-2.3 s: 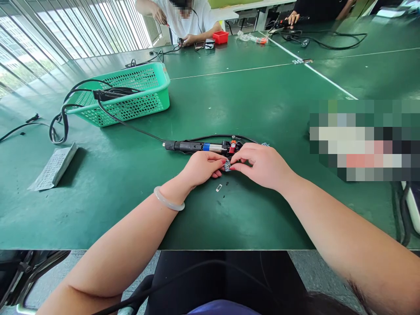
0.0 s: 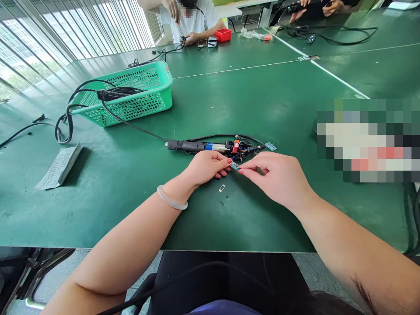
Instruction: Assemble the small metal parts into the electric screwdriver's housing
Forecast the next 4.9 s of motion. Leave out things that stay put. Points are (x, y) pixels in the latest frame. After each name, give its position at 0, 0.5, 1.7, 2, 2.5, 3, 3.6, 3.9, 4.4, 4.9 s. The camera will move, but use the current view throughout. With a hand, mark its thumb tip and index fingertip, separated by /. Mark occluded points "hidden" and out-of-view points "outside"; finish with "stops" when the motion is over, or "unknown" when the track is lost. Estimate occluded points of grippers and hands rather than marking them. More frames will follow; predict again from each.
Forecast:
small slotted metal plate: (222, 188) (222, 188) (222, 188) (222, 188) (222, 188) (222, 188) (223, 186) (226, 187) (227, 181) (228, 182)
left hand: (232, 160)/(230, 167) (234, 159)/(230, 168) (233, 165)/(230, 167) (233, 168)/(230, 168) (228, 175)/(227, 172) (229, 180)/(228, 173) (224, 193)/(220, 184) (224, 183)/(222, 185) (222, 174)/(223, 178) (225, 177)/(224, 180)
right hand: (242, 169)/(238, 171) (239, 166)/(236, 171) (239, 171)/(238, 168) (239, 172)/(237, 169) (238, 176)/(236, 171) stops

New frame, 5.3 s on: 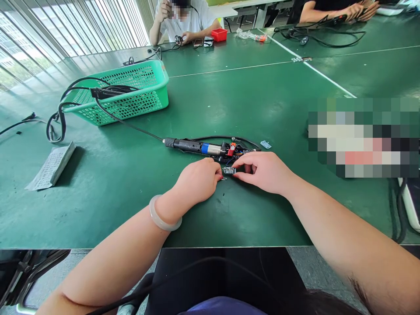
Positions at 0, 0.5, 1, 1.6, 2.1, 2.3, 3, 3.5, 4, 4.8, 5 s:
small slotted metal plate: (224, 179) (223, 178) (225, 179) (228, 170) (229, 171) (229, 171) (229, 171) hidden hidden hidden hidden
left hand: (219, 174)/(218, 178) (219, 179)/(220, 176) (219, 174)/(219, 176) (224, 169)/(223, 168) (224, 168)/(224, 167) (225, 170)/(225, 169) (225, 170)/(224, 169) (224, 165)/(222, 164) (229, 172)/(225, 168) (228, 174)/(224, 165) (228, 171)/(223, 162)

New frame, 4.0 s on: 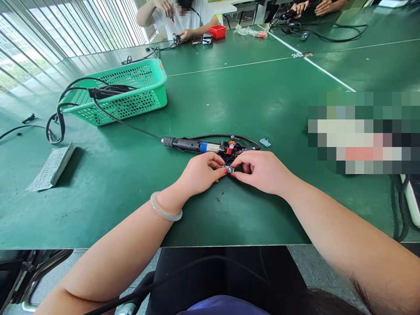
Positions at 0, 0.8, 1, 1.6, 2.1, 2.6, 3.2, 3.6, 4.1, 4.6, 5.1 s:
opened black electric screwdriver: (207, 147) (207, 147) (207, 147) (207, 147) (207, 147) (207, 147) (200, 155) (169, 164) (139, 178) stops
small blue-gray switch housing: (229, 170) (228, 167) (227, 164) (227, 164) (226, 164) (221, 164) (204, 172) hidden hidden hidden (123, 211)
left hand: (228, 171)/(224, 167) (227, 173)/(223, 163) (227, 169)/(222, 161) (227, 168)/(222, 160) (230, 170)/(222, 160) (228, 167)/(227, 159) (207, 176)/(214, 171) (150, 203)/(165, 196) (118, 219)/(133, 208) (114, 219)/(130, 208) (124, 216)/(131, 205)
right hand: (234, 174)/(233, 171) (234, 171)/(232, 167) (234, 167)/(231, 165) (232, 167)/(230, 164) (233, 170)/(230, 166) (223, 173)/(226, 172) (231, 178)/(227, 161) (184, 200)/(184, 189) (144, 222)/(147, 185) (145, 222)/(148, 186) (145, 221)/(149, 182)

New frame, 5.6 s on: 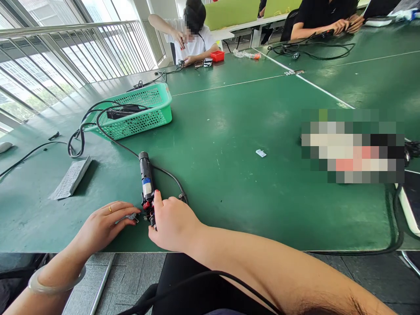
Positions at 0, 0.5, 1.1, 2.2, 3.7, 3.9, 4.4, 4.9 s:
opened black electric screwdriver: (147, 186) (147, 186) (147, 187) (183, 166) (207, 157) stops
small blue-gray switch housing: (133, 216) (119, 214) (113, 205) (180, 203) (194, 167) (199, 170) (213, 173) (217, 172)
left hand: (132, 219)/(139, 212) (126, 214)/(130, 210) (114, 200)/(118, 196) (183, 203)/(189, 204) (193, 162)/(196, 157) (198, 167)/(203, 160) (212, 169)/(219, 166) (217, 175)/(223, 165)
right hand: (150, 226)/(155, 190) (150, 226)/(155, 192) (151, 226)/(156, 191) (217, 172)/(208, 165) (241, 161)/(231, 148) (242, 161)/(233, 147) (230, 167)/(225, 167) (225, 168)/(225, 173)

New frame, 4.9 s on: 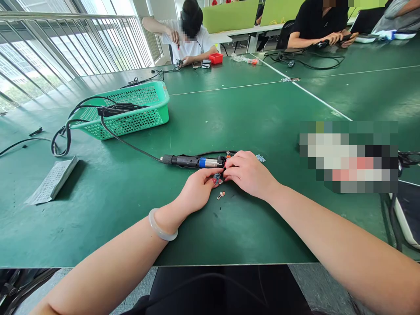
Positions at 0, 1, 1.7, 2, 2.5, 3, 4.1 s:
right hand: (225, 173)/(225, 179) (223, 175)/(225, 178) (224, 172)/(224, 177) (224, 172)/(224, 177) (224, 173)/(224, 176) (224, 174)/(225, 177) (228, 195)/(221, 194)

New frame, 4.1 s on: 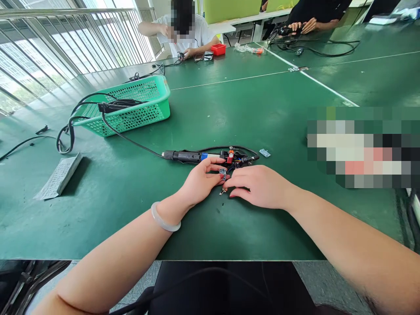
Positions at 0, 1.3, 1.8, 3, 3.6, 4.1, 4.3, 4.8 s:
right hand: (230, 191)/(223, 190) (229, 191)/(222, 191) (228, 191)/(221, 191) (230, 178)/(229, 180) (231, 173)/(226, 172) stops

